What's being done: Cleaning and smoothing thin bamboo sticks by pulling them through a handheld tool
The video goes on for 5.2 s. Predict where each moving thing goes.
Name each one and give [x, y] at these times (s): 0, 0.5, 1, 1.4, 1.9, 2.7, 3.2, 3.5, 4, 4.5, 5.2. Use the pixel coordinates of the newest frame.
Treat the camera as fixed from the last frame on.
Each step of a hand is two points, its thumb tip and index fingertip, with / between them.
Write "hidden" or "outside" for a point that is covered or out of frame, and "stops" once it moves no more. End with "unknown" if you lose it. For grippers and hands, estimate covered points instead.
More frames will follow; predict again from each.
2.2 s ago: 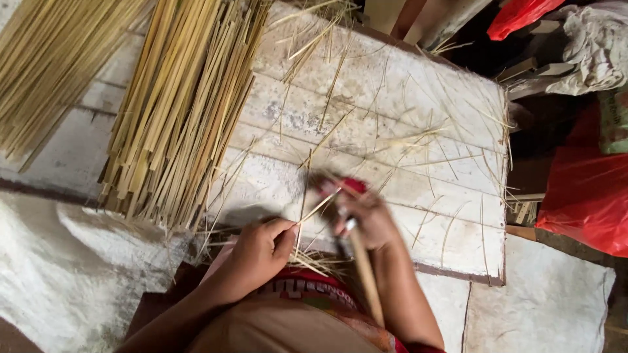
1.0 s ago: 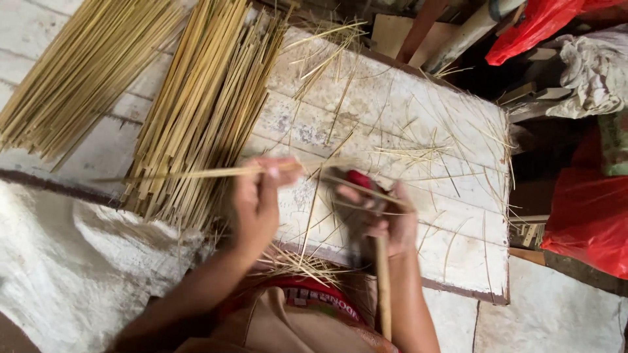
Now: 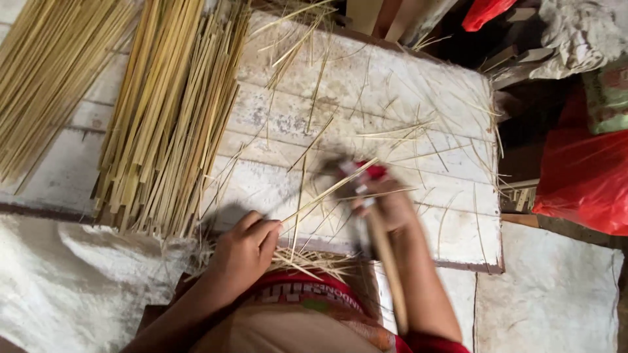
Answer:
knife with long wooden handle: [379, 240] [383, 239] [396, 235] [367, 244] [383, 235] [432, 216] [412, 218] [336, 261] [349, 254] [352, 251] [407, 231]
thin bamboo stick: [309, 206] [311, 207] [315, 210] [309, 210] [311, 211] [308, 202] [331, 198] [326, 197] [313, 207] [302, 210] [287, 216]
left hand: [277, 230]/[280, 222] [280, 231]/[282, 223] [279, 240]/[279, 241] [279, 238]/[279, 244] [279, 241]/[285, 233] [277, 237]/[288, 227] [286, 240]/[298, 239] [285, 241]/[297, 242] [285, 236]/[288, 237] [283, 229]/[282, 231] [268, 233]/[266, 234]
right hand: [358, 182]/[348, 167] [361, 175]/[358, 168] [383, 172]/[378, 163] [346, 186]/[338, 174] [364, 179]/[363, 164] [437, 155]/[435, 149] [405, 147]/[403, 142] [310, 230]/[304, 230] [321, 206]/[309, 180] [325, 204]/[317, 192] [405, 170]/[399, 162]

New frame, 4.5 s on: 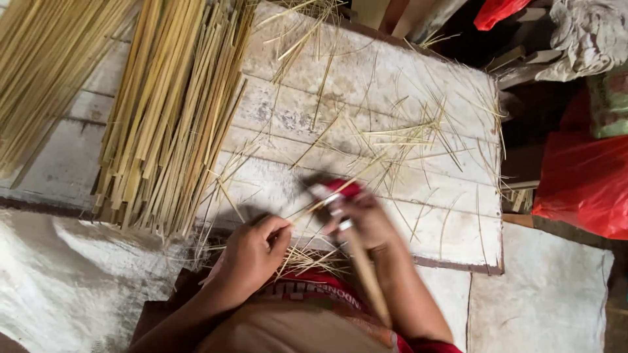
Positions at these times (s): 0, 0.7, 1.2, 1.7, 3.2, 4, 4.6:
knife with long wooden handle: [358, 253] [413, 234] [379, 247] [329, 261] [370, 254] [388, 241] [404, 240]
thin bamboo stick: [309, 211] [295, 217] [292, 223] [263, 241] [273, 171] [327, 202] [328, 202]
left hand: [290, 231]/[289, 232] [275, 234]/[273, 235] [279, 233]/[281, 229] [289, 226]/[290, 221] [285, 170]/[290, 171] [276, 242]/[284, 242] [270, 244]/[275, 239]
right hand: [332, 205]/[323, 193] [412, 172]/[406, 164] [362, 191]/[359, 178] [302, 229]/[293, 219] [383, 174]/[338, 175] [370, 179]/[359, 169] [390, 173]/[378, 165]

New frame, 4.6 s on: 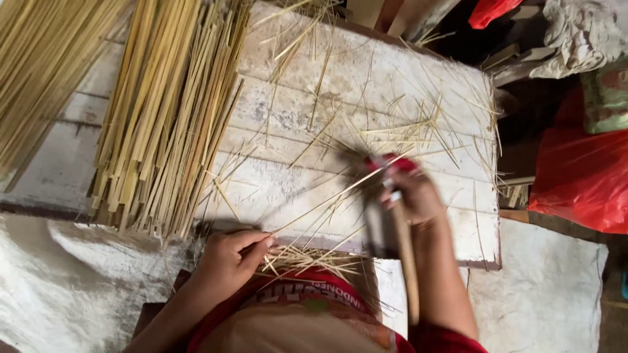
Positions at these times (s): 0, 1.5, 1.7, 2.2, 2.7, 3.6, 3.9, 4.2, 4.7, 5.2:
knife with long wooden handle: [404, 237] [232, 153] [202, 144] [190, 148] [357, 214] [394, 257] [396, 259] [403, 262] [401, 255] [349, 256]
thin bamboo stick: hidden hidden hidden hidden hidden [293, 70] [337, 98] [308, 107] [333, 137] [363, 172]
bundle of smoothed bamboo sticks: [47, 74] [47, 74] [16, 58] [10, 49] outside [61, 52] stops
left hand: [271, 244]/[275, 238] [36, 166]/[10, 156] [12, 118]/outside [9, 98]/outside [52, 108]/outside [282, 117]/[275, 108] [310, 141]/[310, 130] [284, 132]/[283, 137] [316, 129]/[313, 138] [307, 211]/[309, 210]
right hand: [390, 171]/[378, 163] [132, 64]/[120, 56] [91, 65]/[79, 57] [87, 73]/[85, 69] [337, 159]/[326, 138] [389, 212]/[382, 197] [391, 212]/[384, 198] [402, 215]/[396, 200] [398, 202]/[389, 189] [322, 212]/[311, 198]

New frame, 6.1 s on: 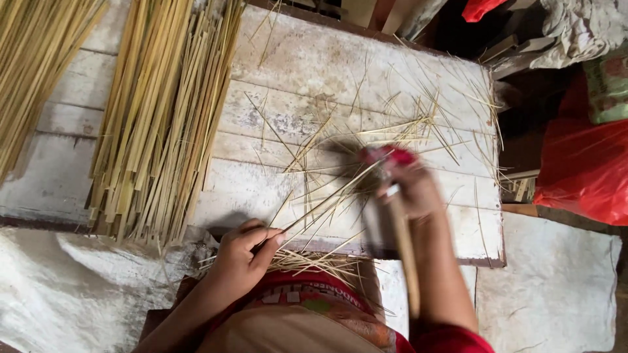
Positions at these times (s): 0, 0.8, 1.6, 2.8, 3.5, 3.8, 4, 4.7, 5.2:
knife with long wooden handle: [402, 233] [333, 265] [420, 223] [394, 231] [365, 248] [363, 250] [368, 253] [394, 253] [424, 243]
thin bamboo stick: [329, 201] [304, 213] [312, 222] [310, 225] [291, 224] [296, 225] [296, 227] [248, 134] [351, 174]
loose bamboo shavings: [378, 139] [378, 139] [378, 139] [378, 139] [378, 139] [378, 139] [378, 139] [378, 139] [370, 156]
left hand: [281, 239]/[284, 236] [280, 237]/[293, 228] [278, 247]/[289, 245] [285, 248]/[304, 238] [293, 228]/[295, 222] [295, 233]/[300, 226] [296, 233]/[300, 232] [261, 158]/[268, 151] [335, 236]/[313, 176]
right hand: [386, 166]/[387, 154] [303, 228]/[290, 213] [416, 156]/[403, 141] [376, 172]/[370, 160] [340, 192]/[327, 180] [335, 203]/[330, 200] [343, 206]/[343, 215] [388, 197]/[383, 176] [434, 175]/[420, 170]

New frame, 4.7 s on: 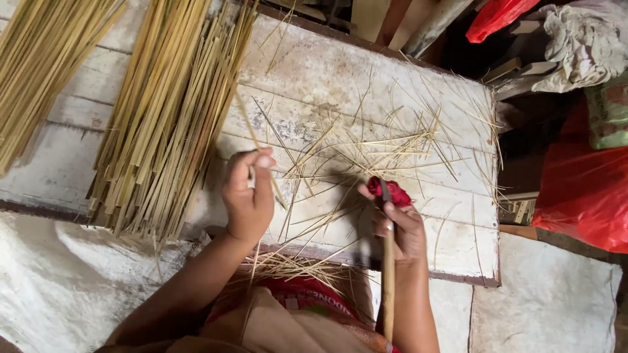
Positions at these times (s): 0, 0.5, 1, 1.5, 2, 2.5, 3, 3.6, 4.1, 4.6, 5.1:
knife with long wooden handle: [389, 263] [419, 255] [440, 264] [432, 265] [433, 257] [409, 247] [396, 246] [368, 261] [334, 270] [363, 266] [376, 264]
thin bamboo stick: [253, 135] [351, 182] [385, 188] [384, 203] [380, 203] [371, 191] [322, 200] [304, 214] [306, 219] [303, 227] [303, 235]
loose bamboo shavings: [378, 157] [372, 165] [404, 107] [407, 94] [408, 78] [402, 82] stops
left hand: [264, 159]/[271, 153] [331, 241]/[313, 181] [373, 115]/[372, 95] [323, 264]/[338, 219] [368, 103]/[366, 76] [337, 226]/[338, 198] [287, 228]/[287, 224] [293, 228]/[297, 217] [293, 232]/[296, 237] [291, 245]/[300, 230] [292, 248]/[301, 241]
right hand: [386, 207]/[382, 186] [433, 188]/[418, 183] [464, 206]/[449, 190] [453, 206]/[439, 193] [452, 205]/[438, 192] [414, 185]/[406, 173] [381, 167]/[376, 162] [348, 204]/[343, 196] [310, 231]/[301, 220] [339, 204]/[328, 190] [357, 206]/[351, 204]

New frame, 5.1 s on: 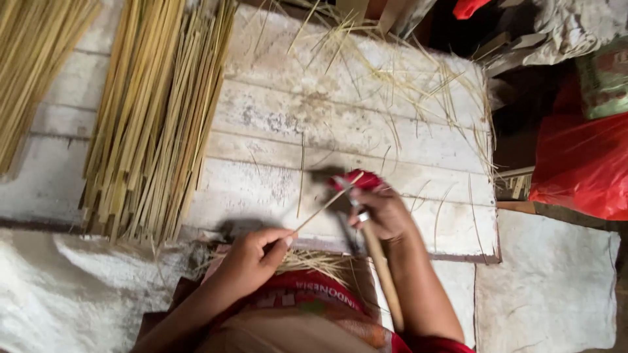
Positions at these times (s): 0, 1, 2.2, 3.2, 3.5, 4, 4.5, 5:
knife with long wooden handle: [375, 250] [334, 255] [398, 228] [419, 210] [312, 172] [171, 161] [300, 193] [355, 233]
thin bamboo stick: [299, 227] [335, 166] [315, 190] [294, 186] hidden hidden hidden hidden
left hand: [289, 242]/[298, 234] [289, 217]/[294, 212] [244, 235]/[246, 234] [226, 224]/[231, 227] [101, 182]/[108, 201] outside [134, 175]/[139, 178] [222, 155]/[204, 142]
right hand: [351, 194]/[345, 193] [303, 215]/[295, 205] [381, 164]/[365, 155] [416, 139]/[411, 129] [265, 92]/[259, 75] [44, 89]/[34, 78] [272, 136]/[261, 124] [337, 185]/[329, 173]

